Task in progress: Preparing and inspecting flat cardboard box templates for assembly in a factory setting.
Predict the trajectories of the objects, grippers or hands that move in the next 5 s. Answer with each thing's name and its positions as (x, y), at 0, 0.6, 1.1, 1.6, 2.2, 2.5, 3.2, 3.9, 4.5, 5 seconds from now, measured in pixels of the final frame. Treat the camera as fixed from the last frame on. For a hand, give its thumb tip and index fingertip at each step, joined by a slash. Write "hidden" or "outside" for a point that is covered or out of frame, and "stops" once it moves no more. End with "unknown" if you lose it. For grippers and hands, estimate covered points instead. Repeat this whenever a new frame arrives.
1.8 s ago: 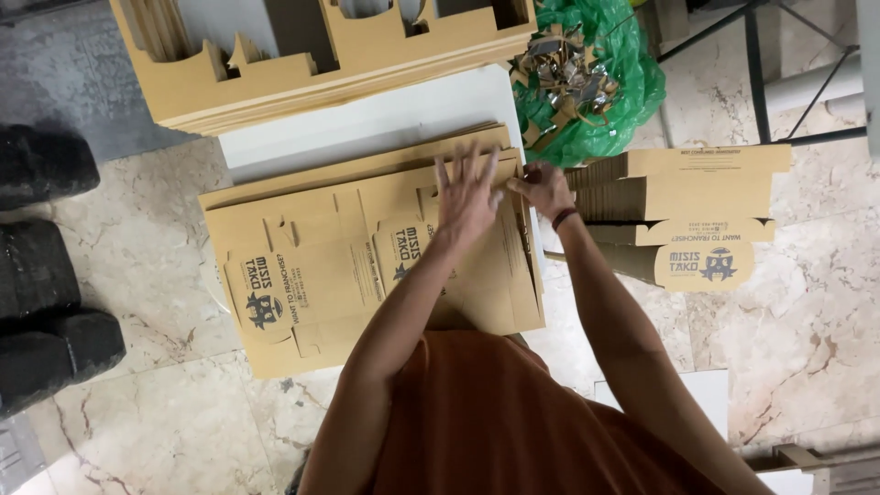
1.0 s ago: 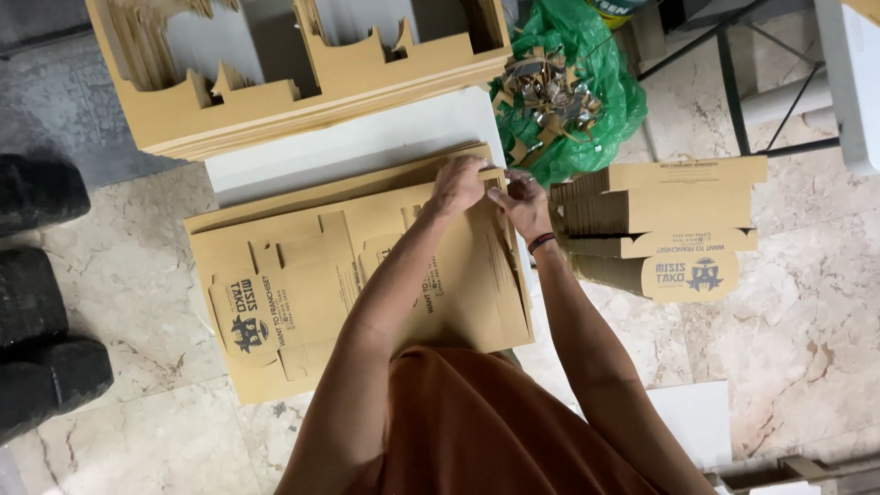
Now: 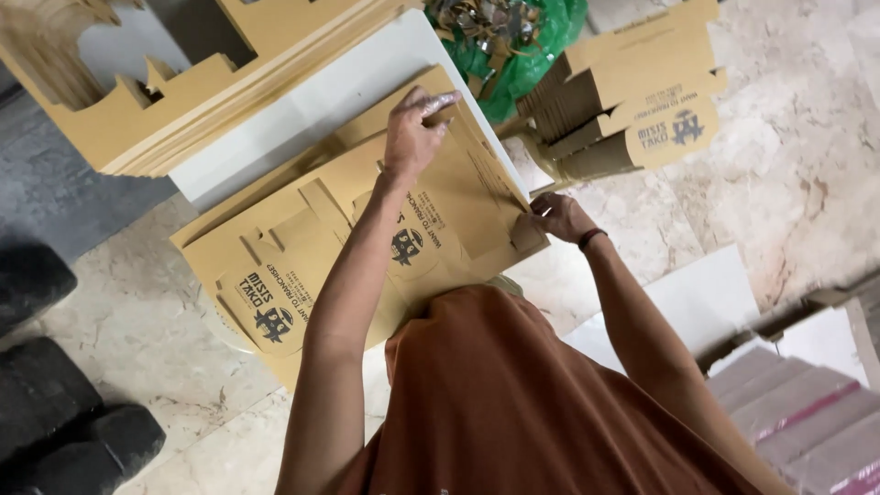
bunch of die-cut cardboard sheets: (369, 241) (356, 233) (364, 225) (370, 223) (375, 220) (385, 220) (409, 221) (385, 211) (383, 207) (368, 205)
left hand: (454, 121)/(451, 101) (502, 221)/(461, 175) (505, 216)/(462, 162) (509, 225)/(470, 169) (461, 236)/(466, 191) (458, 277)/(476, 215) (465, 240)/(494, 206) (446, 222)/(476, 208) (447, 213)/(462, 195) (429, 233)/(456, 200)
right hand: (527, 217)/(531, 207) (526, 221)/(536, 217) (520, 228)/(535, 223) (515, 231)/(520, 258) (524, 232)/(508, 260) (465, 254)/(475, 260) (476, 255)/(483, 248) (465, 241)/(473, 262) (468, 242)/(474, 254) (454, 253)/(464, 258)

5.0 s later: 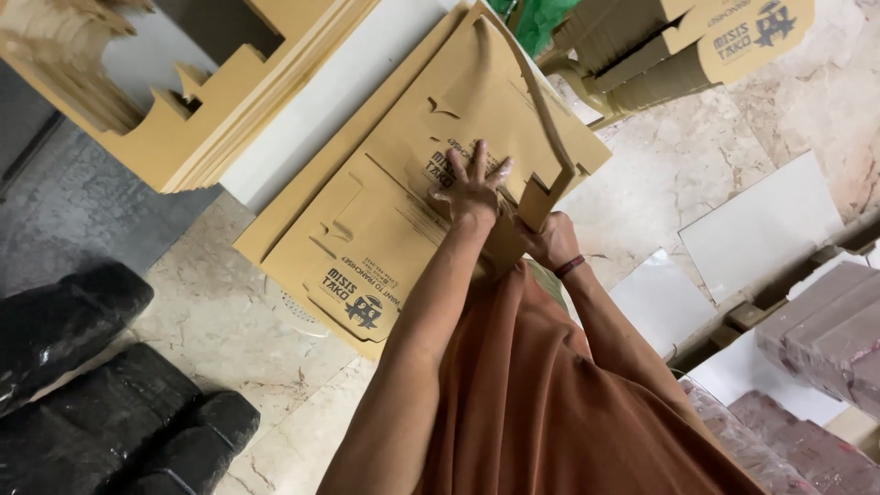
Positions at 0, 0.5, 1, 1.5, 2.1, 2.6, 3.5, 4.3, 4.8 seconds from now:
bunch of die-cut cardboard sheets: (419, 186) (446, 191) (427, 188) (438, 185) (424, 205) (416, 209) (426, 203) stops
flat printed cardboard box template: hidden hidden hidden hidden (506, 138) (514, 133) outside outside outside
left hand: (483, 203)/(507, 164) (486, 190)/(509, 167) (455, 226)/(489, 174) (467, 213)/(490, 176) (592, 193)/(591, 176) (590, 229)/(571, 223) (700, 109)/(644, 55) (749, 44)/(715, 9) (669, 81)/(636, 48)
right hand: (515, 222)/(525, 225) (521, 227)/(531, 213) (484, 254)/(488, 251) (544, 225)/(545, 228) (607, 148)/(612, 133) (566, 140)/(568, 127) outside outside (789, 11)/outside

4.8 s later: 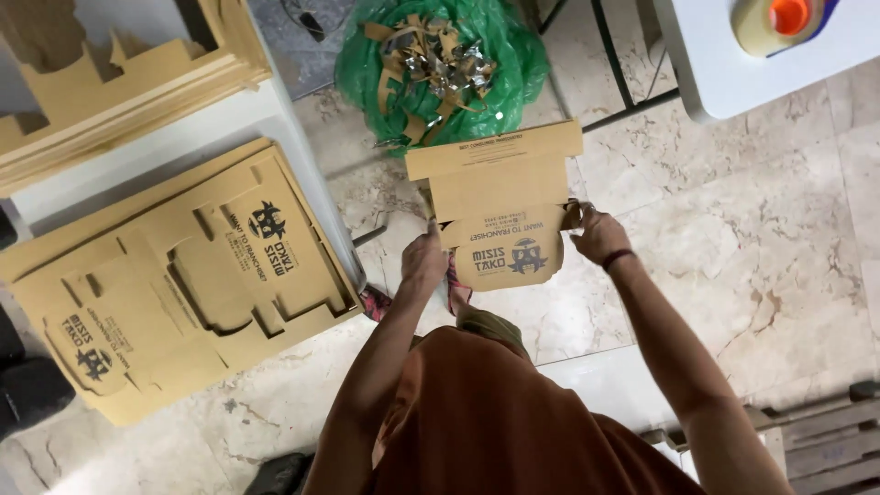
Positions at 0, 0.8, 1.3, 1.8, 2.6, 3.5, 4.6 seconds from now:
bunch of die-cut cardboard sheets: (181, 282) (181, 282) (181, 282) (182, 280) (175, 274) (167, 284) (148, 287)
flat printed cardboard box template: (500, 203) (458, 230) stops
left hand: (449, 261)/(434, 222) (437, 262)/(426, 220) (142, 410)/(155, 409) (135, 363)/(91, 365) (214, 318)/(161, 289) (209, 333)/(172, 288) (222, 332)/(186, 285)
right hand: (569, 241)/(582, 216) (596, 228)/(616, 179) (298, 343)/(300, 348) (245, 345)/(257, 332) (286, 323)/(299, 332) (215, 343)/(244, 325) (202, 381)/(203, 370)

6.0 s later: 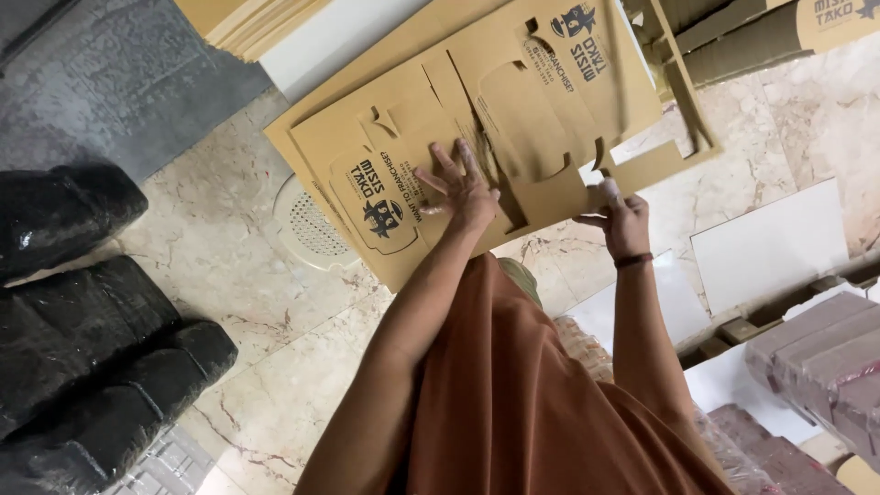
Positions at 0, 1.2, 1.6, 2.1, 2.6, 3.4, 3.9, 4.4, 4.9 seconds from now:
left hand: (494, 193)/(458, 145) (475, 207)/(472, 159) (471, 226)/(500, 179) (466, 221)/(494, 173) (457, 210)/(498, 174) (453, 256)/(481, 202) (446, 236)/(486, 202) (443, 226)/(470, 199) (404, 269)/(356, 273)
right hand: (606, 184)/(595, 186) (493, 221)/(481, 238) (496, 226)/(485, 244) (491, 226)/(492, 258) (483, 222)/(478, 245) (469, 245)/(474, 247) (464, 252)/(467, 254) (454, 240)/(455, 254) (463, 247)/(455, 269)

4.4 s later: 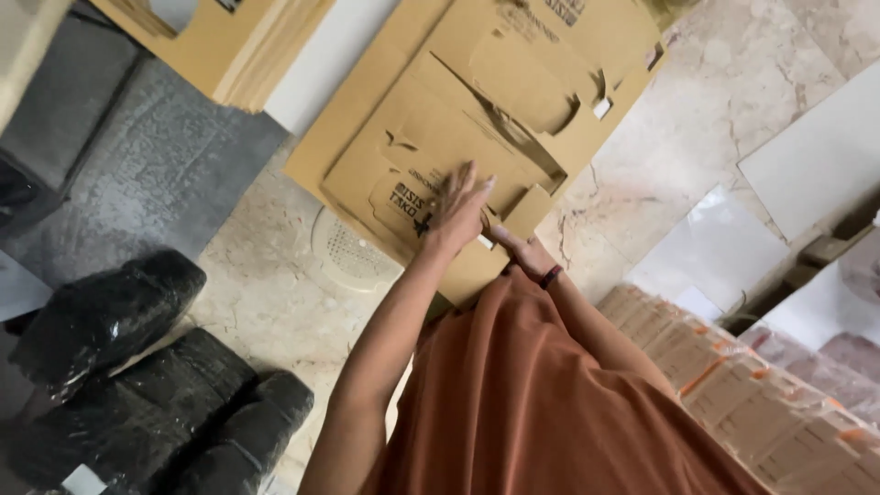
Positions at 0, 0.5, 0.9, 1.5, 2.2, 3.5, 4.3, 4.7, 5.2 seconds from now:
bunch of die-cut cardboard sheets: (492, 113) (485, 119) (477, 128) (483, 126) (489, 119) (532, 88) (494, 57) (541, 77) (525, 0)
left hand: (469, 219)/(488, 185) (443, 270)/(400, 288) (445, 263)/(410, 274) (431, 258)/(418, 270) (426, 256)/(412, 266) (393, 242)/(384, 243) (341, 215)/(323, 210) (420, 230)/(415, 229) (343, 215)/(334, 211)
right hand: (483, 227)/(488, 242) (494, 233)/(493, 259) (614, 225)/(585, 183) outside outside outside outside outside outside

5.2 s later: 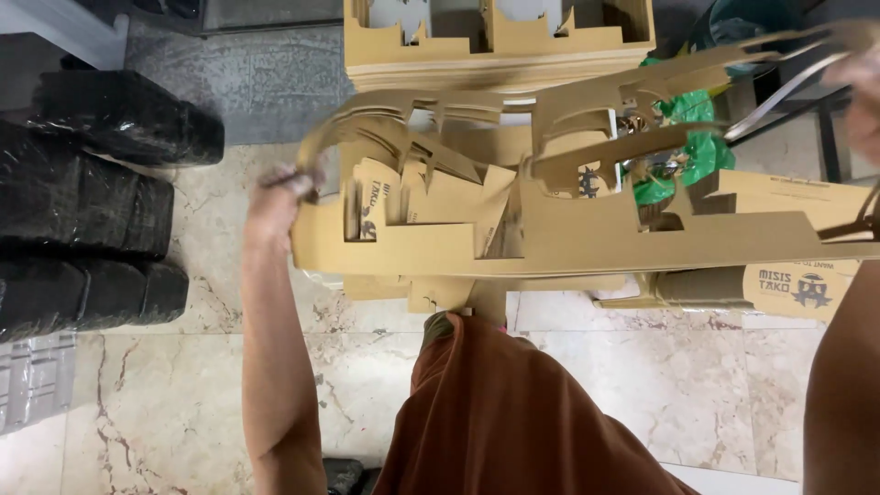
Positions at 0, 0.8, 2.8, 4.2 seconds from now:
bunch of die-cut cardboard sheets: (536, 179) (544, 169) outside outside
left hand: (329, 179)/(327, 172) (337, 177)/(336, 178) (353, 21)/(346, 29) (378, 76)/(389, 20)
right hand: (820, 86)/(805, 96) (852, 121)/(844, 64) outside/(674, 2) (605, 79)/(602, 28)

